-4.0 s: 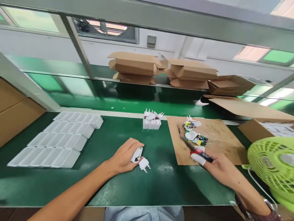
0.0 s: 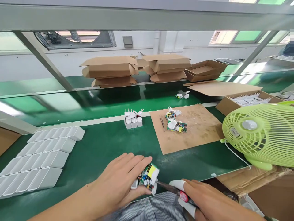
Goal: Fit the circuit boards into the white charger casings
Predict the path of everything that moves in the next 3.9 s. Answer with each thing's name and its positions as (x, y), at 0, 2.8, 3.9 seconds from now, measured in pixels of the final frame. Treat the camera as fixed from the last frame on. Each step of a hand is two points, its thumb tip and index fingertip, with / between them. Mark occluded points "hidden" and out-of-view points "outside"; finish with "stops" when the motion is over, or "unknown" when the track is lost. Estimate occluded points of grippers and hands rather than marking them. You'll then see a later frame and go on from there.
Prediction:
red and black pliers: (179, 193) hidden (199, 124)
white charger casing: (135, 182) (125, 156) (117, 149)
circuit board with white plug: (149, 176) (133, 152) (126, 144)
circuit board with white plug: (182, 96) (163, 99) (183, 121)
left hand: (150, 189)/(151, 158) (133, 157)/(133, 143) (127, 152)/(128, 136)
right hand: (198, 204)/(176, 197) (164, 102)/(163, 97) (136, 143)/(126, 139)

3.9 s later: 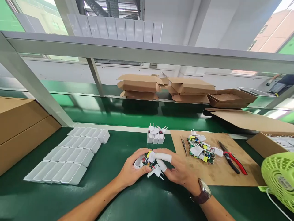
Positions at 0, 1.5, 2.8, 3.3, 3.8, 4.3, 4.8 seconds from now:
white charger casing: (139, 162) (138, 159) (144, 161) (144, 161) (145, 162) (148, 161) (149, 157)
circuit board with white plug: (150, 160) (155, 156) (150, 161) (150, 161) (150, 162) (150, 164) (150, 159)
left hand: (150, 168)/(151, 151) (144, 173)/(140, 140) (142, 165)/(146, 144) (141, 166)/(147, 144) (142, 166)/(148, 145) (146, 168)/(153, 151) (144, 158)/(147, 144)
right hand: (160, 161)/(153, 155) (160, 163)/(158, 148) (157, 170)/(153, 154) (157, 170)/(153, 154) (155, 170)/(152, 153) (159, 164)/(150, 158) (155, 160)/(147, 157)

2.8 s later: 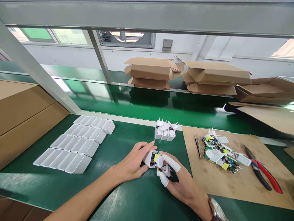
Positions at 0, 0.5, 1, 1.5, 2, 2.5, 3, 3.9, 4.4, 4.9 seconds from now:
white charger casing: (150, 158) (150, 158) (151, 159) (153, 159) (155, 154) (149, 159) (154, 157) (154, 158) (156, 162) (154, 153)
circuit board with white plug: (157, 160) (157, 160) (156, 160) (156, 162) (157, 156) (155, 156) (153, 153) (160, 146) (153, 148) (162, 142)
left hand: (147, 161)/(153, 141) (146, 161)/(154, 141) (147, 162)/(155, 143) (151, 165)/(160, 148) (150, 155)/(154, 140) (155, 170)/(151, 138) (153, 168)/(152, 143) (156, 172)/(151, 143) (154, 168)/(153, 146) (150, 161)/(149, 140)
right hand: (164, 170)/(160, 154) (164, 170)/(161, 153) (161, 170)/(159, 152) (166, 163)/(157, 157) (162, 157)/(154, 153) (162, 160)/(154, 155) (160, 163)/(152, 161) (161, 155)/(155, 150) (158, 156)/(151, 155) (163, 153)/(156, 150)

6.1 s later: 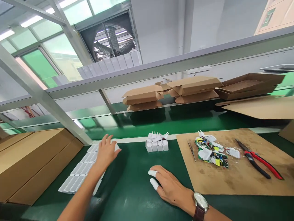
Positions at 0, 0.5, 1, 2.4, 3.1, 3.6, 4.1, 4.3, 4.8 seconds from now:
white charger casing: (115, 147) (147, 170) (151, 169) (148, 171) stops
circuit board with white plug: (220, 161) (220, 161) (223, 161) (161, 173) stops
circuit board with white plug: (221, 149) (221, 149) (221, 149) (214, 155) (219, 160) (215, 150) (215, 153) stops
left hand: (119, 147)/(119, 145) (141, 164)/(141, 170) (152, 176)/(151, 174) (151, 177)/(146, 176) (152, 178)/(147, 177) (152, 177)/(149, 178) stops
right hand: (155, 179)/(148, 176) (175, 157)/(168, 149) (227, 163)/(220, 152) (198, 160)/(201, 159) (225, 166)/(215, 157) (211, 147)/(207, 139) (199, 141)/(200, 138) (195, 146)/(195, 141) (197, 153)/(192, 153)

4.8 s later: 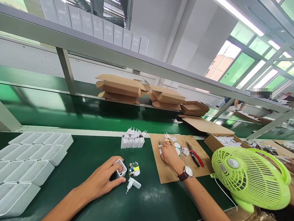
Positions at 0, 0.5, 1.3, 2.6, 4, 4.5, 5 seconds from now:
white charger casing: (120, 168) (120, 166) (119, 167) (116, 161) (119, 164) stops
circuit board with white plug: (134, 169) (134, 169) (134, 169) (132, 170) (128, 162) stops
left hand: (122, 175)/(118, 175) (119, 172)/(122, 165) (119, 175)/(120, 167) (115, 168)/(119, 150) (117, 169)/(123, 149) stops
right hand: (162, 151)/(158, 151) (159, 147)/(157, 147) (162, 151)/(157, 151) (133, 182)/(131, 163) (137, 168)/(130, 158) stops

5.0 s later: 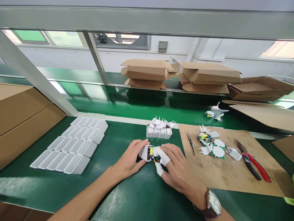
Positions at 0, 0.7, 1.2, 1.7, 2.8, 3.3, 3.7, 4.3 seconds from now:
circuit board with white plug: (153, 153) (154, 158) (147, 150) (149, 151) (146, 146) (147, 153) (145, 149) (145, 151)
circuit board with white plug: (211, 115) (211, 115) (211, 115) hidden (215, 147) stops
left hand: (144, 157)/(148, 140) (148, 162)/(151, 143) (142, 154)/(146, 139) (144, 155)/(146, 139) (142, 146)/(141, 132) (150, 161)/(139, 132) (143, 152)/(145, 142) (143, 152)/(146, 145)
right hand: (165, 162)/(155, 151) (160, 165)/(153, 157) (190, 126)/(189, 119) unknown

